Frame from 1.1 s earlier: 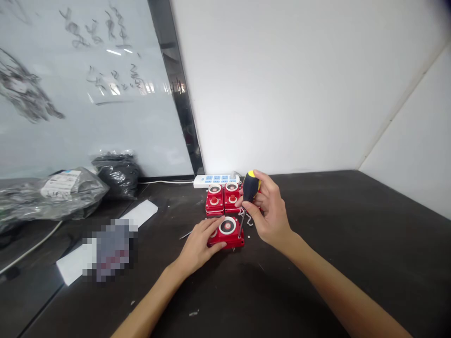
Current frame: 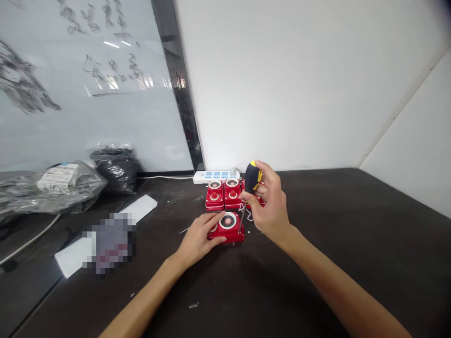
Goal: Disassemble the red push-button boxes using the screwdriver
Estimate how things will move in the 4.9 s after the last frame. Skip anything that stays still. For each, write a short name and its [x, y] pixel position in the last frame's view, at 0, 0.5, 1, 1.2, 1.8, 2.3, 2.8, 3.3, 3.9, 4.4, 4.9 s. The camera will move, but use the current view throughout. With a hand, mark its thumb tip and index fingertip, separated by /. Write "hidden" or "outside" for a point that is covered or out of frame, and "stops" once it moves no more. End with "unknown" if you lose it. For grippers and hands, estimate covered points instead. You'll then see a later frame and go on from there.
black and yellow screwdriver: [249, 189] [251, 188] [257, 183] [266, 190] [265, 194] [271, 210] [274, 216] [272, 220] [270, 223] [271, 216] [268, 217]
red push-button box: [226, 227] [226, 228] [227, 228] [228, 229] [225, 228] [215, 221] [219, 224] [218, 224] [217, 225] [209, 226] [213, 223]
left hand: [226, 238]/[225, 214] [225, 238]/[225, 213] [227, 239]/[225, 213] [227, 244]/[226, 215] [222, 241]/[223, 214] [210, 234]/[222, 214] [218, 239]/[223, 220] [215, 235]/[223, 221] [213, 233]/[221, 223] [204, 226]/[207, 214] [218, 233]/[215, 210]
right hand: [246, 194]/[256, 163] [245, 189]/[258, 157] [254, 181]/[260, 153] [262, 178]/[272, 158] [267, 179]/[272, 163] [289, 199]/[289, 192] [288, 206]/[288, 210] [281, 219]/[280, 222] [277, 225]/[271, 221] [282, 218]/[283, 203] [280, 216]/[287, 212]

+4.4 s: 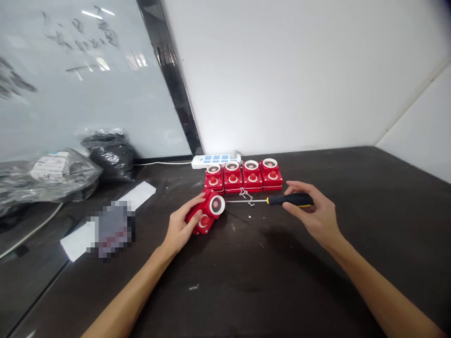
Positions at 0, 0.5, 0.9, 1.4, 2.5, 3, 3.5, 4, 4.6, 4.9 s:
red push-button box: [206, 212] [210, 208] [210, 208] [209, 207] [212, 208] [210, 208] [214, 208] [212, 207] [212, 206] [216, 208]
left hand: [201, 212]/[205, 200] [217, 218]/[212, 195] [210, 213]/[217, 194] [209, 214]/[216, 201] [212, 216]/[219, 202] [212, 216]/[218, 201] [213, 219]/[221, 202] [211, 216]/[218, 200] [212, 216]/[218, 200] [215, 219]/[223, 203]
right hand: [286, 202]/[287, 186] [283, 201]/[291, 197] [283, 201]/[292, 197] [285, 200]/[290, 194] [288, 190]/[295, 188] [299, 190]/[300, 190] [296, 196]/[303, 177] [288, 212]/[295, 195] [288, 210]/[301, 193] [289, 202]/[297, 193]

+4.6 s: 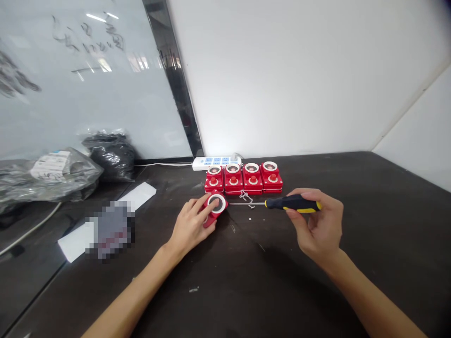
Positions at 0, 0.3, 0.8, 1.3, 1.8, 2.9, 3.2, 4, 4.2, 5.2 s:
right hand: [289, 212]/[301, 195] [290, 204]/[297, 195] [299, 204]/[291, 186] [290, 204]/[301, 181] [296, 199]/[297, 188] [297, 207]/[294, 192] [297, 207]/[298, 190] [295, 208]/[302, 186] [293, 202]/[301, 183] [298, 202]/[304, 186]

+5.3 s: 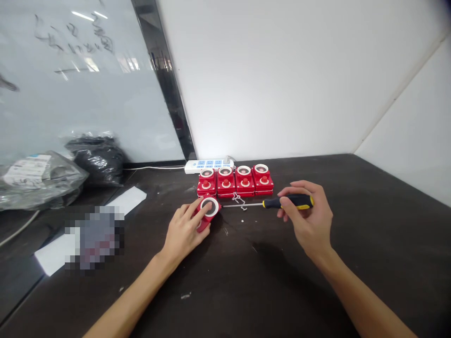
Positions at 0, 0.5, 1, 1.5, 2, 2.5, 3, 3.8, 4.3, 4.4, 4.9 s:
black and yellow screwdriver: [270, 203] [273, 203] [285, 199] [289, 199] [290, 199] [289, 200] [294, 196] [291, 197] [291, 197] [292, 196] [288, 198]
small silver screw: hidden hidden [231, 206] [228, 208] hidden hidden hidden hidden hidden hidden [237, 220]
left hand: [205, 221]/[211, 205] [205, 221]/[210, 205] [206, 221]/[207, 203] [215, 218]/[216, 205] [231, 210]/[229, 203] [228, 207]/[227, 207] [229, 209]/[232, 205] [230, 220]/[238, 221] [237, 222]/[242, 220] [239, 222]/[242, 219] [211, 218]/[206, 198]
right hand: [284, 201]/[292, 187] [289, 201]/[299, 188] [302, 194]/[315, 185] [307, 191]/[319, 184] [309, 192]/[321, 185] [309, 193]/[320, 185] [316, 191]/[329, 184] [310, 190]/[324, 185] [310, 189]/[324, 185] [311, 189]/[324, 185] [306, 190]/[318, 185]

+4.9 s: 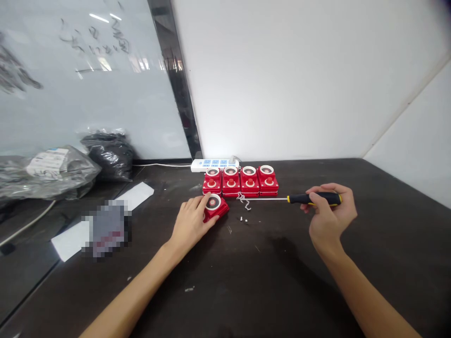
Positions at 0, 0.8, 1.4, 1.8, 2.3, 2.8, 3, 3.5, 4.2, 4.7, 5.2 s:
black and yellow screwdriver: [293, 199] [287, 202] [286, 202] [285, 201] [279, 200] [277, 200] [277, 200] [276, 200] [275, 200] [274, 201] [269, 203]
left hand: [215, 215]/[211, 196] [209, 216]/[219, 199] [218, 226]/[231, 212] [220, 220]/[222, 205] [221, 221]/[221, 205] [220, 221]/[222, 204] [220, 221]/[222, 204] [220, 219]/[221, 205] [220, 220]/[221, 204] [220, 219]/[221, 204] [218, 217]/[217, 203]
right hand: [312, 191]/[325, 187] [304, 195]/[317, 191] [304, 195]/[316, 192] [303, 195]/[313, 192] [296, 194]/[302, 194] [292, 194]/[298, 194] [293, 194]/[299, 194] [292, 193]/[298, 194] [291, 194]/[298, 194] [288, 195]/[294, 196] [280, 194]/[283, 207]

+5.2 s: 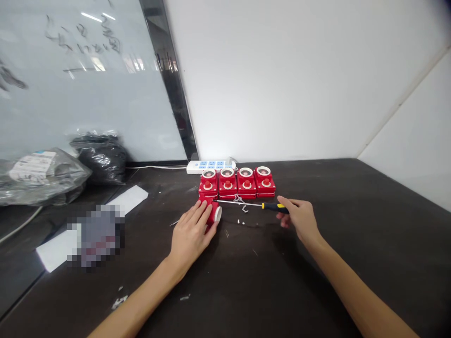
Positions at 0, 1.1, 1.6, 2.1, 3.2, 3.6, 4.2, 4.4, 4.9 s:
right hand: [277, 197]/[280, 209] [275, 201]/[277, 212] [274, 203]/[269, 208] [276, 205]/[271, 201] [275, 202]/[269, 207] [275, 202]/[269, 205] [274, 213]/[269, 201] [275, 203]/[270, 200] [274, 199]/[280, 210]

